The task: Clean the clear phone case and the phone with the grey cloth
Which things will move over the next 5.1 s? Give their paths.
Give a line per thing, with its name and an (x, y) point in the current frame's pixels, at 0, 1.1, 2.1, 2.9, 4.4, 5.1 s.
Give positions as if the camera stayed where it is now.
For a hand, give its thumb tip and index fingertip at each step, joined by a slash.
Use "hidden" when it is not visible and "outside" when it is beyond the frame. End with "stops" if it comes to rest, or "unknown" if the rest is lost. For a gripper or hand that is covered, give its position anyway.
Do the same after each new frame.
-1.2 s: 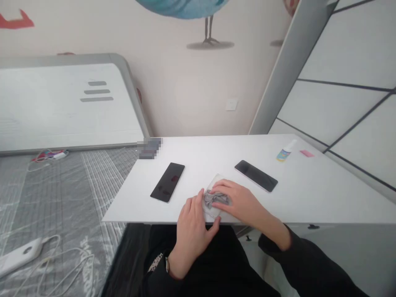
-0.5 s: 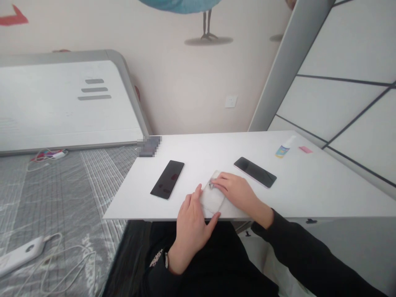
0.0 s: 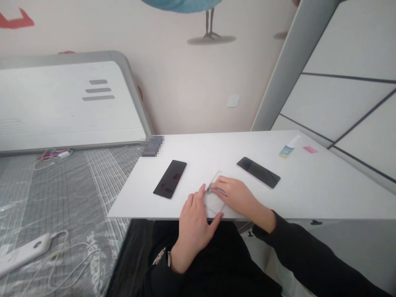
grey cloth: (214, 190) (214, 187) (213, 191) (217, 177) (211, 204) (213, 203)
left hand: (218, 210)/(206, 184) (217, 210)/(206, 184) (216, 209)/(207, 185) (215, 211)/(210, 209) (213, 211)/(210, 195) (214, 211)/(204, 184)
right hand: (215, 189)/(211, 191) (215, 187)/(211, 189) (213, 188)/(209, 189) (218, 181)/(213, 181) (219, 199)/(205, 198) (223, 197)/(206, 196)

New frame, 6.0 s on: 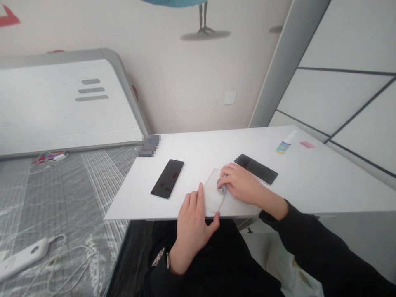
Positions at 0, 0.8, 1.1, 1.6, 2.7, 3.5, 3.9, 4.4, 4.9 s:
grey cloth: (222, 186) (212, 201) (212, 183) (213, 194) (220, 180) (223, 187) (214, 187) (228, 182) (211, 206)
right hand: (225, 183)/(217, 190) (216, 190)/(203, 191) (215, 188)/(205, 187) (216, 199)/(207, 196) (218, 200)/(213, 187) (221, 203)/(212, 194) (211, 212)/(207, 189) (231, 186)/(223, 184) (222, 211)/(201, 203)

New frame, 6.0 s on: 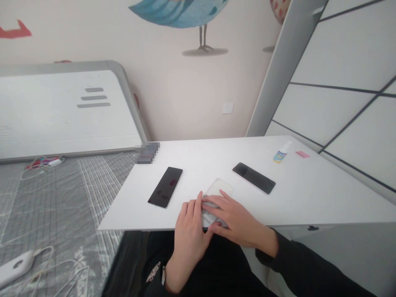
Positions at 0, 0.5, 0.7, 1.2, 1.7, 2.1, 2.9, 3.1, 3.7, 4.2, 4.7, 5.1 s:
grey cloth: (210, 211) (218, 189) (212, 202) (210, 214) (219, 191) (208, 213) (209, 212) (218, 187) (222, 190) (225, 193) (216, 190) (212, 214)
left hand: (211, 218)/(202, 193) (216, 218)/(203, 193) (216, 218)/(202, 193) (216, 219)/(202, 194) (215, 218)/(202, 194) (213, 218)/(203, 194) (213, 218)/(203, 194) (214, 218)/(203, 194) (214, 218)/(202, 194) (202, 210)/(203, 200) (205, 210)/(211, 215) (201, 214)/(209, 216)
right hand: (207, 227)/(199, 204) (211, 220)/(209, 194) (211, 237)/(204, 203) (214, 244)/(209, 208) (212, 223)/(210, 201) (206, 238)/(201, 206) (206, 230)/(201, 204) (210, 210)/(207, 195) (223, 201)/(214, 196) (227, 195)/(219, 195) (226, 191)/(213, 184) (216, 217)/(200, 215)

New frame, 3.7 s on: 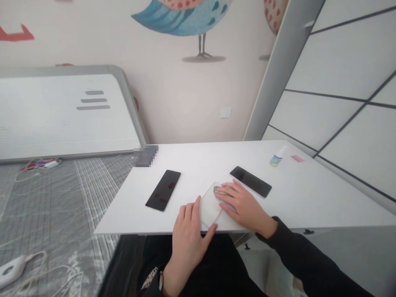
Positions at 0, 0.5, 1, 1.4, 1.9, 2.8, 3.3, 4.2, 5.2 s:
grey cloth: (220, 193) (223, 196) (214, 193) (209, 217) (207, 217) (212, 200) (210, 205) (217, 198) (214, 200)
left hand: (212, 221)/(201, 196) (200, 213)/(202, 203) (203, 213)/(209, 218) (199, 217)/(207, 219) (200, 217)/(207, 218) (201, 215)/(207, 215) (200, 216)/(207, 216) (203, 220)/(210, 215) (203, 220)/(208, 215)
right hand: (221, 204)/(212, 199) (225, 198)/(217, 198) (224, 194)/(211, 187) (214, 219)/(198, 217) (214, 217)/(198, 214) (213, 215)/(200, 202) (199, 247)/(197, 204) (208, 225)/(206, 199) (204, 257)/(203, 201)

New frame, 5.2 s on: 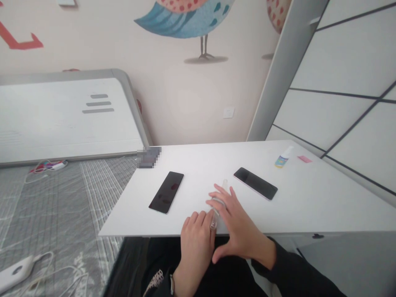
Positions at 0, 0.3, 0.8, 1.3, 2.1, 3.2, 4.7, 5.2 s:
grey cloth: (218, 203) (227, 190) (216, 205) (210, 217) (214, 204) (219, 193) (214, 202) (209, 225)
right hand: (208, 262)/(207, 203) (218, 234)/(215, 190) (211, 259)/(204, 203) (207, 277)/(198, 212) (207, 257)/(202, 204) (210, 225)/(203, 194) (207, 250)/(200, 201) (210, 279)/(196, 219)

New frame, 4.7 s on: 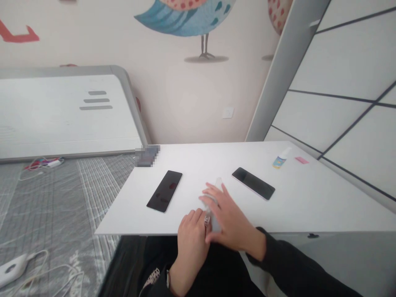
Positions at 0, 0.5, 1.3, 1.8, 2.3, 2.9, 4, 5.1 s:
clear phone case: (212, 205) (217, 203) (214, 205) (222, 203) (223, 198) (221, 199) (223, 198) (224, 198)
grey cloth: (212, 200) (206, 224) (222, 194) (230, 191) (224, 191) (223, 195) (226, 192) (226, 193)
left hand: (203, 218)/(209, 220) (202, 220)/(208, 216) (209, 205)/(210, 199) (212, 209)/(219, 199) (210, 210)/(218, 205) (210, 209)/(217, 204) (211, 209)/(219, 198) (211, 210)/(218, 203)
right hand: (204, 248)/(198, 199) (207, 277)/(193, 217) (222, 201)/(216, 183) (238, 190)/(223, 182) (208, 215)/(209, 182) (208, 206)/(209, 192) (209, 204)/(213, 187) (208, 206)/(211, 185)

